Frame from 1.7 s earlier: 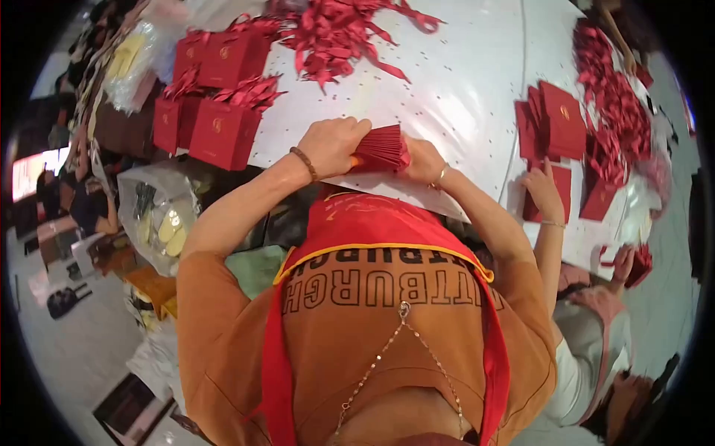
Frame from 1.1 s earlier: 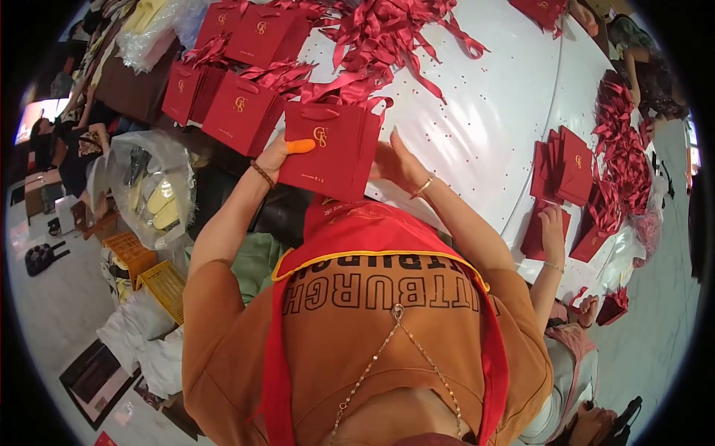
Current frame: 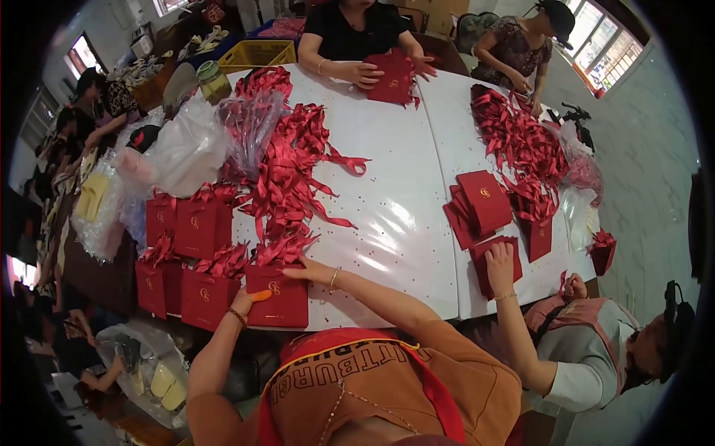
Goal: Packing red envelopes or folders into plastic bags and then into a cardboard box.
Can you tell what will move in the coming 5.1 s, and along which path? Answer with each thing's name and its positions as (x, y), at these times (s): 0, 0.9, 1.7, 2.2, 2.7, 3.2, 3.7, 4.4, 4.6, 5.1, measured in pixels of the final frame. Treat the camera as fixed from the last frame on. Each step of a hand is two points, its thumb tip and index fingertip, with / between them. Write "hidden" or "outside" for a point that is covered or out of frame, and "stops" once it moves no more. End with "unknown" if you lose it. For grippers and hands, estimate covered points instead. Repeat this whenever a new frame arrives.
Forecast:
stack of red gift bags with ribbon handles: (277, 295) (276, 295) (264, 291) (264, 289) (263, 282) stops
clear plastic bag: (190, 145) (190, 145) (190, 145) (190, 145) (190, 145) (190, 151) (176, 140) (321, 237) (365, 258) (392, 250)
left hand: (269, 292)/(269, 280) (269, 293)/(253, 276) (290, 300)/(274, 274) (275, 283)/(268, 274) (198, 159)/(193, 153) (198, 179)/(199, 171) (176, 93)/(181, 80) (396, 315)/(399, 313) (390, 339)/(402, 329) (358, 214)/(342, 206)
right hand: (284, 271)/(288, 252) (280, 279)/(299, 269) (275, 272)/(290, 263) (343, 257)/(344, 253) (351, 257)/(351, 255) (353, 256)/(353, 255) (328, 238)/(329, 229) (382, 266)/(391, 222) (434, 273)/(433, 252) (443, 292)/(441, 276)

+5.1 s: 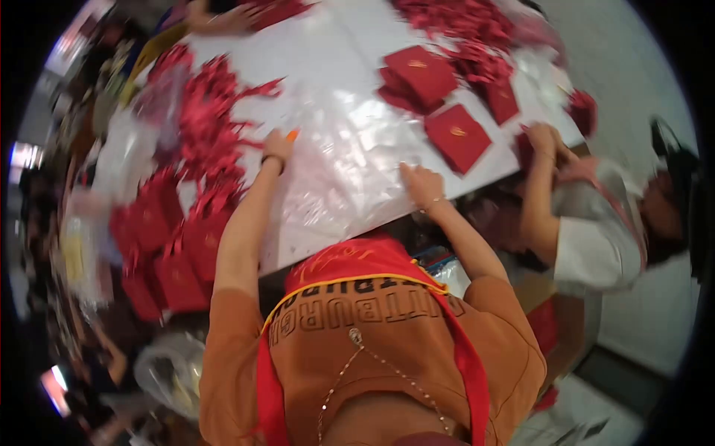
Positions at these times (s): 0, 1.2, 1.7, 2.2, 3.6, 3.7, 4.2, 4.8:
clear plastic bag: (344, 156) (360, 164) (340, 149) (310, 149) (317, 138) (318, 137) (302, 169) (296, 155)
left hand: (296, 134)/(279, 133) (318, 135)/(326, 137) (312, 110)/(324, 104) (304, 101)/(315, 77) (310, 158)/(313, 158) (303, 153)/(308, 153) (276, 134)/(277, 129) (269, 176)/(268, 146)
right hand: (413, 182)/(405, 165) (330, 116)/(332, 128) (328, 92)/(337, 96) (315, 143)/(328, 90) (335, 180)/(346, 156) (338, 181)/(346, 158) (339, 183)/(347, 162) (332, 183)/(330, 164)

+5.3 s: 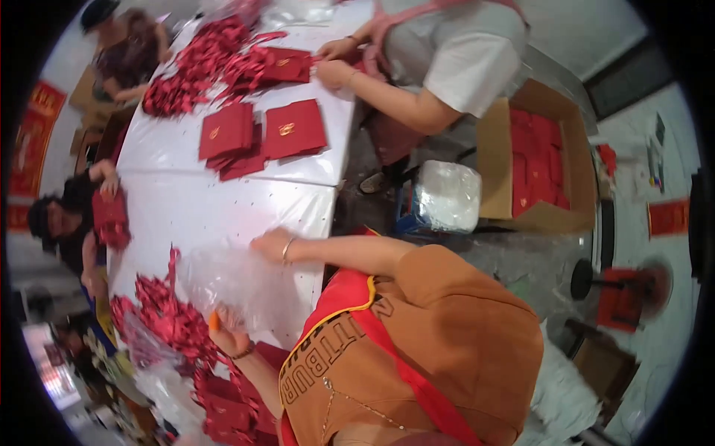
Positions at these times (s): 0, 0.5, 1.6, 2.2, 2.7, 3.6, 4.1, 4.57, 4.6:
clear plastic bag: (229, 284) (235, 277) (266, 236) (241, 212) (231, 218) (244, 262) (230, 280) (241, 277) (244, 276)
left hand: (217, 316)/(215, 306) (216, 304)/(211, 300) (303, 310)/(296, 269) (223, 270)/(219, 231) (211, 258)/(193, 235) (205, 300)/(203, 250) (197, 309)/(171, 277) (268, 299)/(269, 297) (270, 300)/(271, 299)
right hand: (265, 253)/(259, 251) (253, 234)/(237, 223) (221, 193)/(205, 213) (193, 183)/(187, 191) (224, 229)/(225, 233) (224, 213)/(214, 223) (217, 233)/(202, 245) (217, 251)/(216, 254) (222, 252)/(223, 253)

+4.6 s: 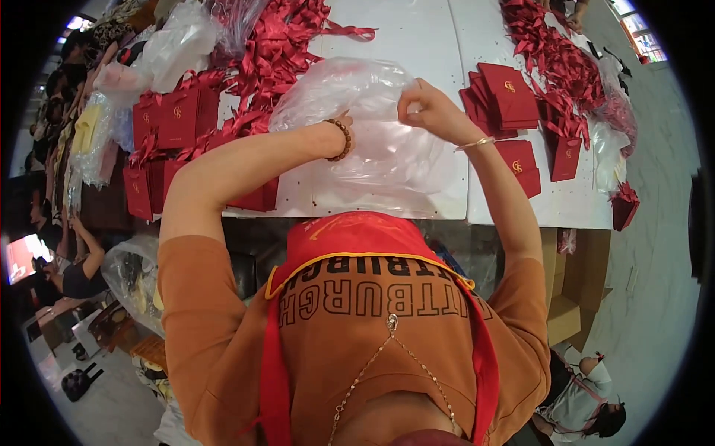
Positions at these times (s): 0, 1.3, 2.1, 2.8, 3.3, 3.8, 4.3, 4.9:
clear plastic bag: (363, 128) (365, 143) (355, 148) (358, 139) (366, 138) (356, 144) stops
left hand: (329, 153)/(330, 152) (366, 130)/(372, 127) (356, 138)/(366, 134) (377, 138)/(386, 134) (403, 94)/(423, 89) outside outside outside
right hand: (406, 113)/(405, 113) (376, 204)/(371, 199) (356, 171)/(359, 159) (404, 124)/(391, 117) (387, 135)/(383, 128) (389, 142)/(384, 136) (392, 145)/(386, 140) (389, 147)/(390, 147)

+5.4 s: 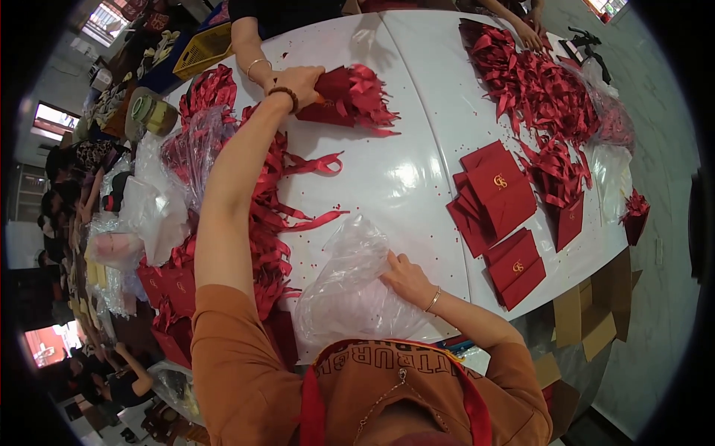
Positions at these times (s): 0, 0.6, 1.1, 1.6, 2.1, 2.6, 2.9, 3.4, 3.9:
clear plastic bag: (355, 288) (355, 286) (364, 276) (350, 328) (358, 287) (379, 301) (359, 305) (359, 304) (351, 299)
stack of red gift bags with ribbon handles: (337, 97) (397, 139) (363, 232) (366, 378) (367, 351) (356, 346) (362, 333) stops
left hand: (322, 94)/(316, 78) (389, 139)/(388, 120) (363, 104)/(369, 69) (337, 316)/(339, 293) (358, 318)/(367, 296) (357, 308)/(362, 290) (358, 297)/(357, 277) (340, 288)/(347, 280) (326, 277)/(334, 270)
right hand: (389, 279)/(389, 277) (388, 279)/(390, 277) (393, 270)/(384, 263) (381, 279)/(369, 260) (400, 275)/(391, 260) (417, 291)/(396, 256) (407, 292)/(377, 277) (410, 324)/(406, 324) (397, 333)/(402, 311)

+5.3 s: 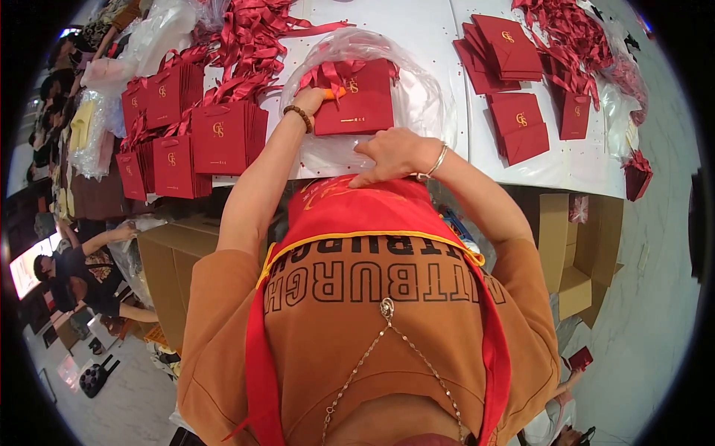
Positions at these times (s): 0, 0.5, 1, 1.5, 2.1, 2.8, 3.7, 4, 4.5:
stack of red gift bags with ribbon handles: (353, 98) (360, 100) (352, 89) (368, 84) (363, 82) (368, 82) (357, 101) stops
left hand: (340, 88)/(340, 91) (340, 93)/(340, 87) (348, 92)/(319, 75) (358, 89)/(327, 80) (360, 85)/(334, 83) (361, 95)/(347, 93) (182, 244)/(177, 246) (169, 237)/(165, 237) (164, 221)/(162, 222)
right hand: (363, 177)/(369, 156) (342, 84)/(327, 78) (347, 55)/(347, 49) (349, 70)/(342, 57) (356, 101)/(345, 73) (361, 113)/(353, 77) (367, 118)/(363, 78) (370, 117)/(365, 78) (363, 118)/(363, 77)

